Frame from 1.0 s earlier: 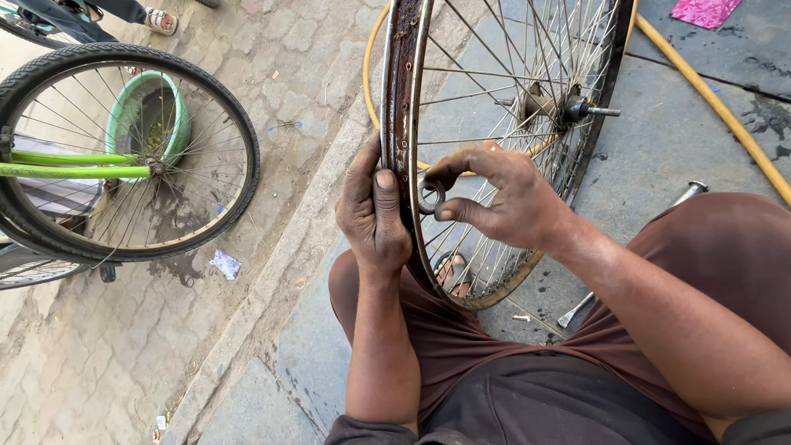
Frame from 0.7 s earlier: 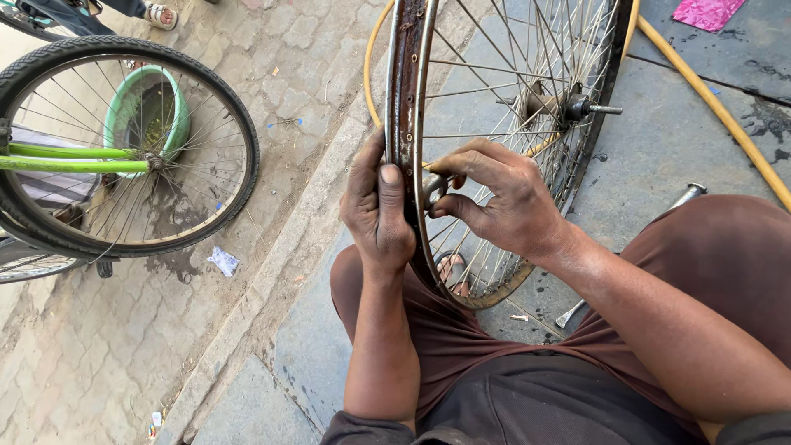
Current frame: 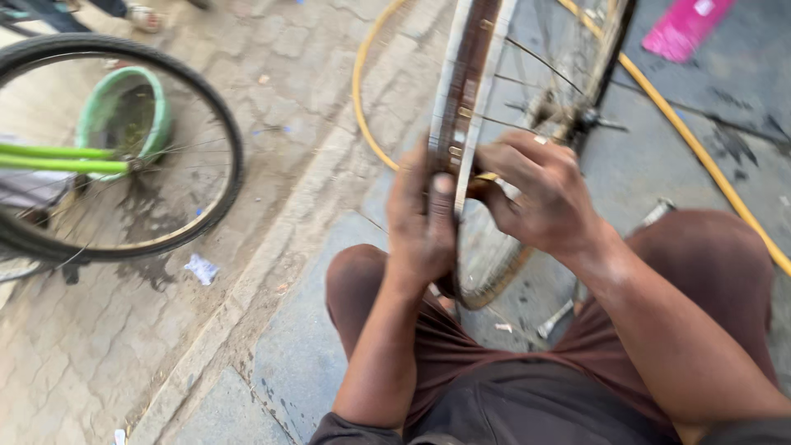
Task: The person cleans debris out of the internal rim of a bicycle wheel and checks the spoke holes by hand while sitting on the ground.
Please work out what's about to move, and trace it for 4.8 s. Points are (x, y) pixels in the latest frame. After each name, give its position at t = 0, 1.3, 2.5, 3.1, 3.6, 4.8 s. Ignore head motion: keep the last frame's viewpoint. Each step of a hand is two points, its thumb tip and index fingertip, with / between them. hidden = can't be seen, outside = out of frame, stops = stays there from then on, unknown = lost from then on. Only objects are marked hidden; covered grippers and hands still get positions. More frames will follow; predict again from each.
rusty spoked bicycle wheel without tire: (525, 124) (516, 117) (537, 132) (497, 144) (519, 133) (484, 128)
round metal spoke key: (477, 185) (489, 171) hidden hidden hidden (428, 162)
left hand: (445, 174)/(437, 128) (455, 178)/(434, 129) (473, 172)/(461, 124) (470, 177)/(453, 133) (483, 182)/(458, 148) (440, 166)/(400, 145)
right hand: (480, 183)/(476, 157) (484, 163)/(471, 165) (485, 164)/(500, 159) (502, 169)/(484, 165) (505, 193)/(494, 161) (440, 162)/(441, 147)

